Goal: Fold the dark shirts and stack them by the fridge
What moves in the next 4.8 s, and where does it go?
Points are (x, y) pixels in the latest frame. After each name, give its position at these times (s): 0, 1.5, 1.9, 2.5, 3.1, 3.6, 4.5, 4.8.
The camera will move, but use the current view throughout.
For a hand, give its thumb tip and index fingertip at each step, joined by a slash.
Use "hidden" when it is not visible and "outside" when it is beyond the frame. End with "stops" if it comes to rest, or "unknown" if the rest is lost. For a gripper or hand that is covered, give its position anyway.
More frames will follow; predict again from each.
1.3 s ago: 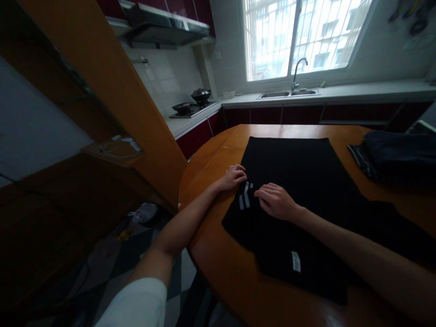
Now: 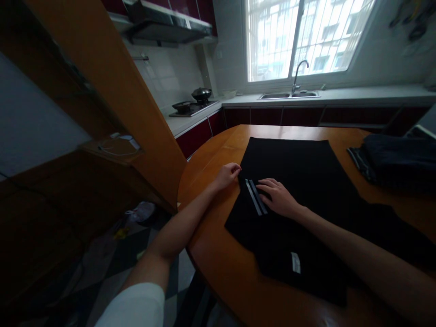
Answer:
left hand: (240, 170)/(242, 171) (231, 220)/(233, 222) (235, 201)/(235, 206) (242, 189)/(243, 178) (231, 177)/(235, 174) (233, 176)/(239, 174) (230, 245)/(246, 231) (227, 224)/(242, 220)
right hand: (262, 194)/(256, 189) (259, 197)/(258, 193) (258, 202)/(252, 198) (259, 198)/(254, 197) (263, 193)/(259, 192) (263, 193)/(259, 192) (265, 192)/(260, 191) (275, 177)/(268, 177)

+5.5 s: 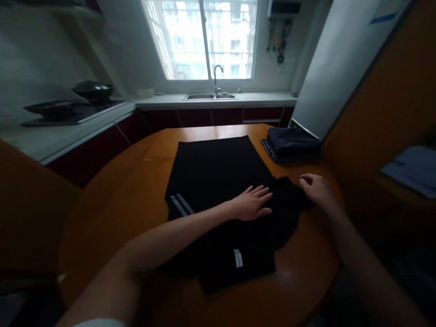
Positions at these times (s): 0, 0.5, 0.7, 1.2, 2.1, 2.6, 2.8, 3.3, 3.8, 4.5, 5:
black polo shirt with gray sleeve stripes: (225, 196) (223, 190) (223, 191) (224, 190) (224, 188) (224, 192) stops
left hand: (272, 212)/(275, 195) (271, 210)/(275, 197) (262, 183)/(266, 179) (259, 189)/(263, 178) (286, 257)/(299, 240) (284, 240)/(290, 240) (288, 269)/(285, 270) (289, 274)/(283, 277) (286, 271)/(283, 272) (276, 222)/(279, 215) (278, 235)/(285, 219)
right hand: (300, 179)/(298, 179) (300, 189)/(300, 188) (285, 179)/(281, 178) (268, 170)/(266, 174) (267, 172)/(270, 177) (267, 169)/(268, 172) (261, 182)/(264, 184) (267, 208)/(268, 210) (269, 210)/(270, 212) (269, 176)/(264, 177) (269, 173)/(271, 176)

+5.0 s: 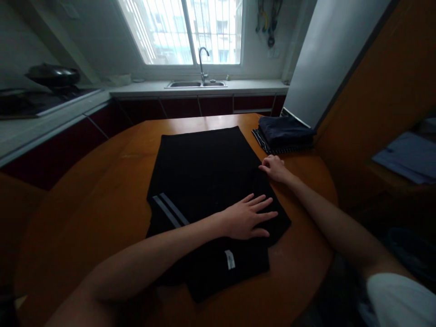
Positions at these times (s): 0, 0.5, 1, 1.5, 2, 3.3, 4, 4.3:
left hand: (271, 231)/(278, 214) (254, 174)/(249, 167) (255, 183)/(253, 165) (251, 190)/(257, 177) (251, 191)/(254, 178) (251, 192)/(254, 178) (252, 189)/(253, 175) (226, 160)/(229, 150)
right hand: (261, 166)/(263, 168) (265, 163)/(259, 165) (257, 166)/(259, 170) (256, 174)/(251, 166) (274, 178)/(271, 167) (269, 171)/(263, 161) (301, 201)/(281, 193) (269, 163)/(261, 159)

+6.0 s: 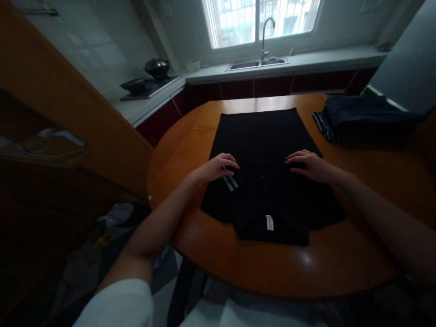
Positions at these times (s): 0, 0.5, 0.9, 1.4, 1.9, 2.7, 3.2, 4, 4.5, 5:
left hand: (235, 174)/(239, 171) (239, 177)/(238, 176) (242, 174)/(243, 171) (240, 170)/(242, 156) (241, 169)/(242, 156) (226, 173)/(229, 160) (233, 157)/(230, 149) (232, 157)/(229, 149) (244, 168)/(241, 156) (247, 172)/(242, 157)
right hand: (291, 170)/(285, 166) (291, 168)/(286, 167) (291, 168)/(286, 167) (309, 149)/(299, 146) (307, 151)/(297, 148) (302, 153)/(294, 149) (319, 144)/(316, 131) (290, 156)/(295, 144) (278, 167)/(281, 153) (275, 171)/(281, 154)

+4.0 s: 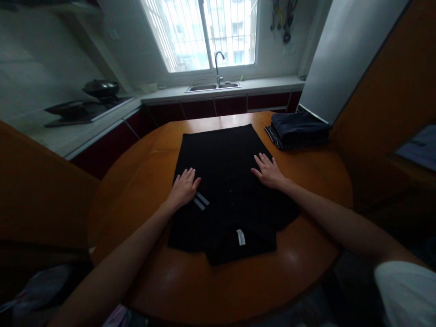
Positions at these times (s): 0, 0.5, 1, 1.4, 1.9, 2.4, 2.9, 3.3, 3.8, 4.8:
left hand: (199, 178)/(195, 170) (212, 187)/(208, 175) (215, 191)/(209, 176) unknown
right hand: (252, 168)/(255, 156) (244, 180)/(245, 167) (242, 185)/(245, 167) unknown

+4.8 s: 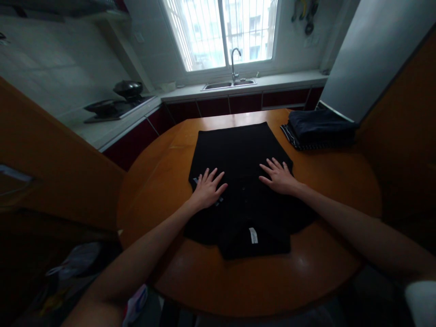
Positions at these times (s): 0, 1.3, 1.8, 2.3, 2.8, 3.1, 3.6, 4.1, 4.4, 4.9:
right hand: (259, 177)/(260, 165) (272, 237)/(253, 207) (282, 248)/(264, 226) (275, 206)/(267, 195) (273, 199)/(270, 190) (256, 226)/(247, 201) (256, 232)/(248, 204) (276, 221)/(268, 197) (294, 221)/(287, 195) (277, 217)/(258, 207)

